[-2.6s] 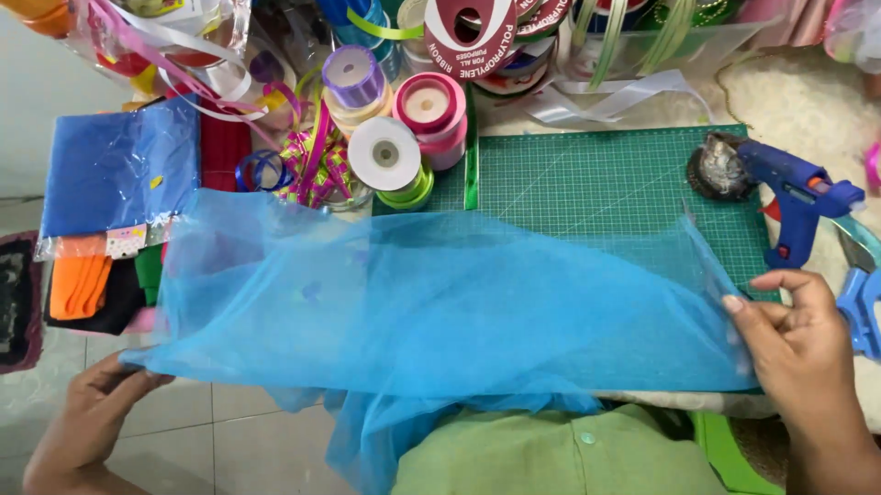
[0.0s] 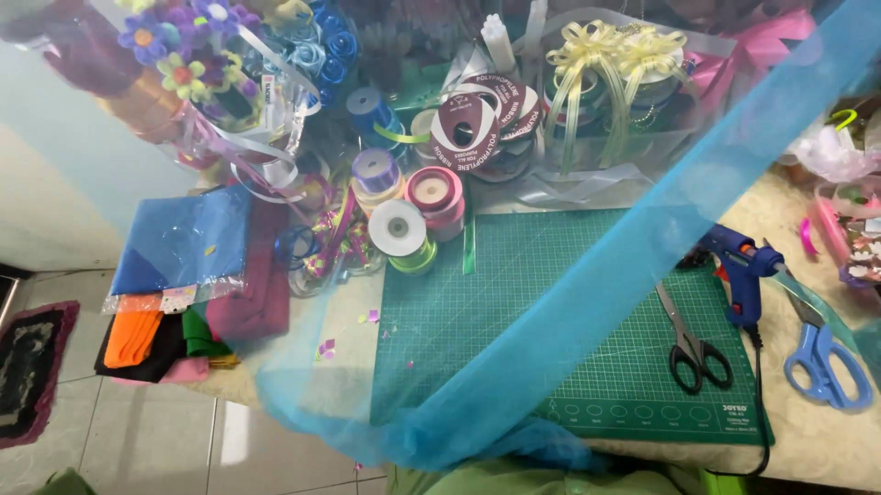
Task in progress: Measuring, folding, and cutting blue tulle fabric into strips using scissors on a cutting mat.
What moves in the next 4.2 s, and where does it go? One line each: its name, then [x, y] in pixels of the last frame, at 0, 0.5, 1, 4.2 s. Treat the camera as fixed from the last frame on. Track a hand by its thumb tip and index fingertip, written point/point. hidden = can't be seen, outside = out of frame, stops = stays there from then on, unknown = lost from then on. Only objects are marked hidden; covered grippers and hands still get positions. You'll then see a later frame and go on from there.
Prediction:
blue tulle fabric: hidden hidden [471, 345] [463, 288]

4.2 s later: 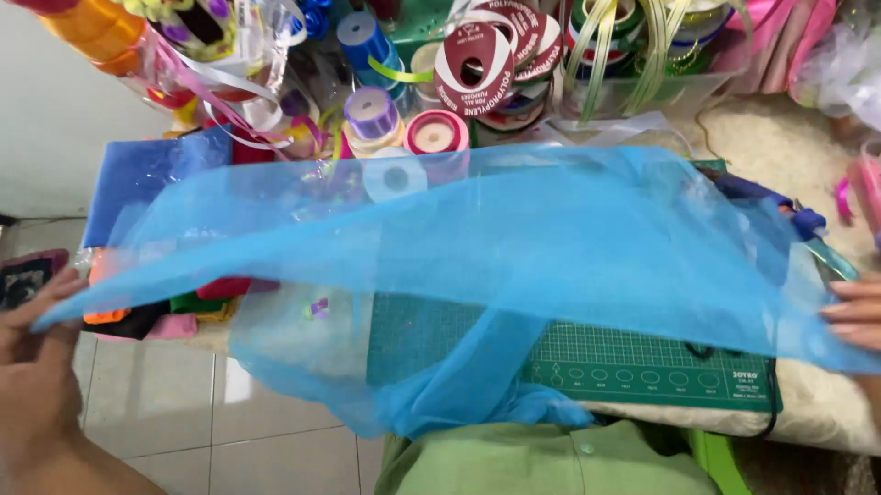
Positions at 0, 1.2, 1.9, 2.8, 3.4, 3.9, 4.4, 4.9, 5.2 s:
blue tulle fabric: [461, 247] [444, 297] [434, 299] [434, 292] [432, 295] [433, 289] [446, 288] [446, 288] [440, 279]
black-handled scissors: [699, 344] [699, 344] [699, 344] [699, 344] [699, 344] [699, 344] [696, 293] [757, 345] [831, 387]
left hand: [81, 298]/[72, 286] [165, 340]/[154, 346] [150, 339]/[152, 343] [136, 354]/[140, 370] [129, 357]/[127, 372] [169, 351]/[138, 343] [155, 366]/[104, 346] [468, 340]/[505, 276] [560, 339]/[610, 299]
right hand: [832, 367]/[846, 333] [670, 214]/[689, 166] [628, 313]/[626, 249] [668, 376]/[694, 303] [678, 370]/[700, 308] [684, 366]/[720, 312] [713, 349]/[735, 325] [798, 398]/[806, 370] [853, 448]/outside

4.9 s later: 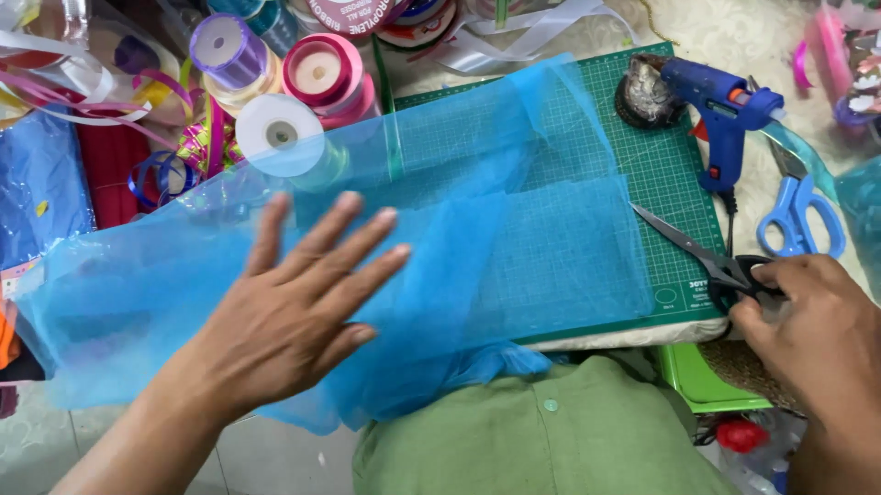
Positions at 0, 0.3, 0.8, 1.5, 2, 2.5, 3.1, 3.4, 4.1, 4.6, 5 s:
blue tulle fabric: [379, 254] [363, 247] [362, 247] [359, 254] stops
black-handled scissors: [709, 258] [787, 287] [729, 324] [689, 329] [685, 329] [687, 331] [653, 329] [656, 335] [635, 322] [634, 335] [642, 330]
left hand: [379, 331]/[406, 250] [495, 299]/[544, 243] [512, 293]/[565, 236] [499, 287]/[543, 244] stops
right hand: [753, 301]/[760, 270] [805, 338]/[846, 298] [775, 376]/[791, 312] [738, 369]/[740, 312] [731, 363]/[739, 323] [732, 360]/[745, 332] [701, 367]/[709, 322] [701, 371]/[716, 334] [688, 359]/[693, 318] [684, 369]/[696, 332] [692, 363]/[705, 330]

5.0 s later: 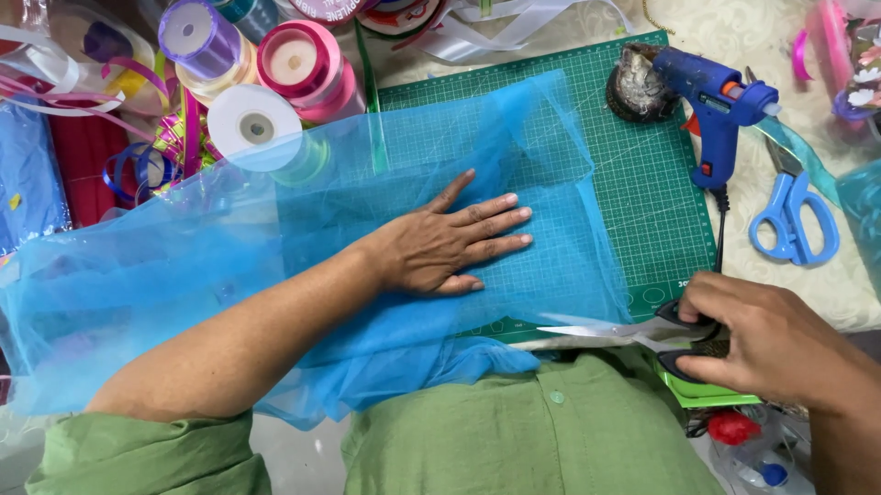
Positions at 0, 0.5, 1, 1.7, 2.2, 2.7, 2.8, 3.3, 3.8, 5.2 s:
black-handled scissors: [626, 331] [588, 326] [596, 339] [567, 328] [570, 338] [549, 329] [542, 331] [547, 340] [510, 335] [478, 342]
right hand: [680, 363]/[694, 329] [642, 364]/[647, 316] [648, 370]/[655, 334] [619, 363]/[627, 316] [618, 364]/[632, 331] [598, 362]/[603, 316] [590, 362]/[597, 318] [589, 362]/[599, 331] [557, 359]/[539, 303] [522, 364]/[532, 333]

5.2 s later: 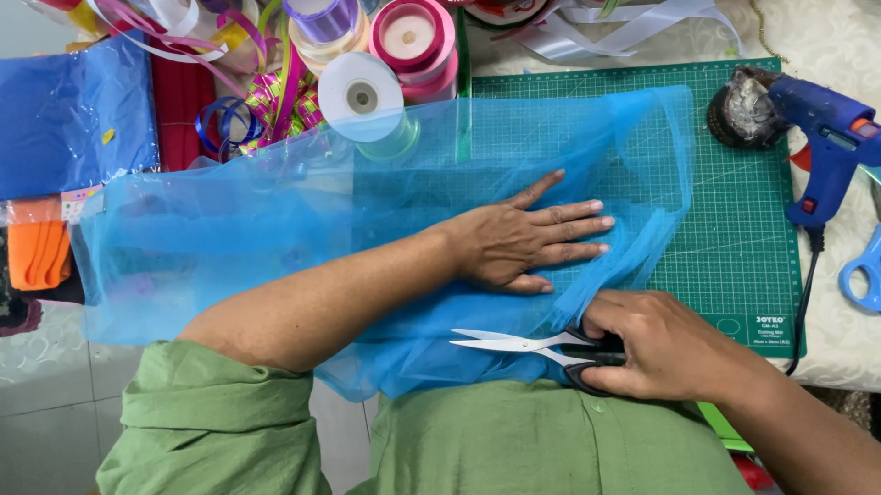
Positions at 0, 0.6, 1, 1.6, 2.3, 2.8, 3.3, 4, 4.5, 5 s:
black-handled scissors: [537, 345] [540, 348] [539, 346] [537, 343] [523, 333] [511, 337] [520, 344] [513, 339] [503, 340] [485, 342]
left hand: [557, 295]/[609, 249] [564, 288]/[618, 234] [433, 279]/[477, 231] [429, 279]/[467, 234] stops
right hand: [581, 374]/[595, 344] [583, 375]/[594, 346] [586, 378]/[588, 344] [587, 376]/[591, 344] [570, 370]/[578, 335] [560, 373]/[568, 333] [567, 377]/[579, 346] [557, 377]/[569, 340] [546, 376]/[562, 341] [527, 378]/[543, 342]

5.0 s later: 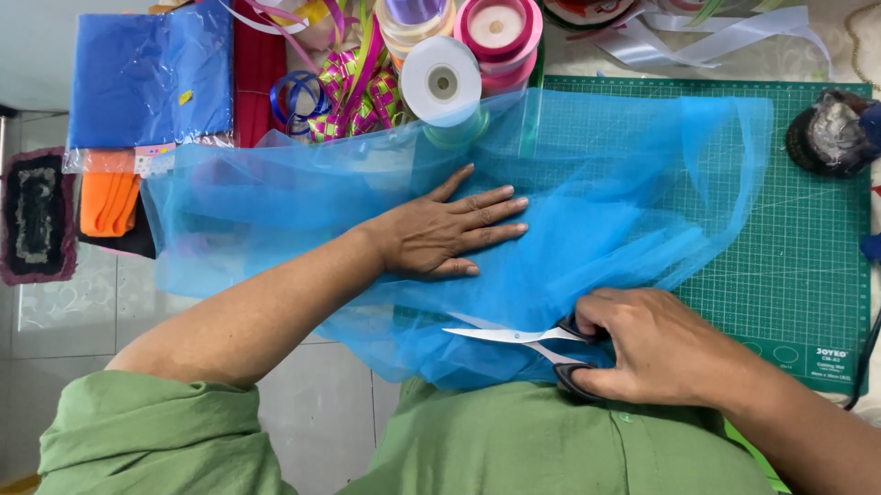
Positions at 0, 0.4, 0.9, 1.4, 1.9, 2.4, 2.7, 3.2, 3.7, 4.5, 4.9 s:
black-handled scissors: [530, 338] [531, 339] [522, 331] [500, 330] [501, 332] [497, 323] [480, 322] [476, 329] [488, 331] [446, 321] [456, 329]
right hand: [572, 379]/[590, 346] [577, 375]/[596, 351] [562, 370]/[585, 340] [542, 366]/[570, 341] [542, 367]/[573, 342] [545, 362]/[571, 337] [516, 357]/[548, 331] [512, 361]/[552, 339] [527, 358]/[560, 341] [486, 356]/[516, 326] [492, 359]/[523, 340]

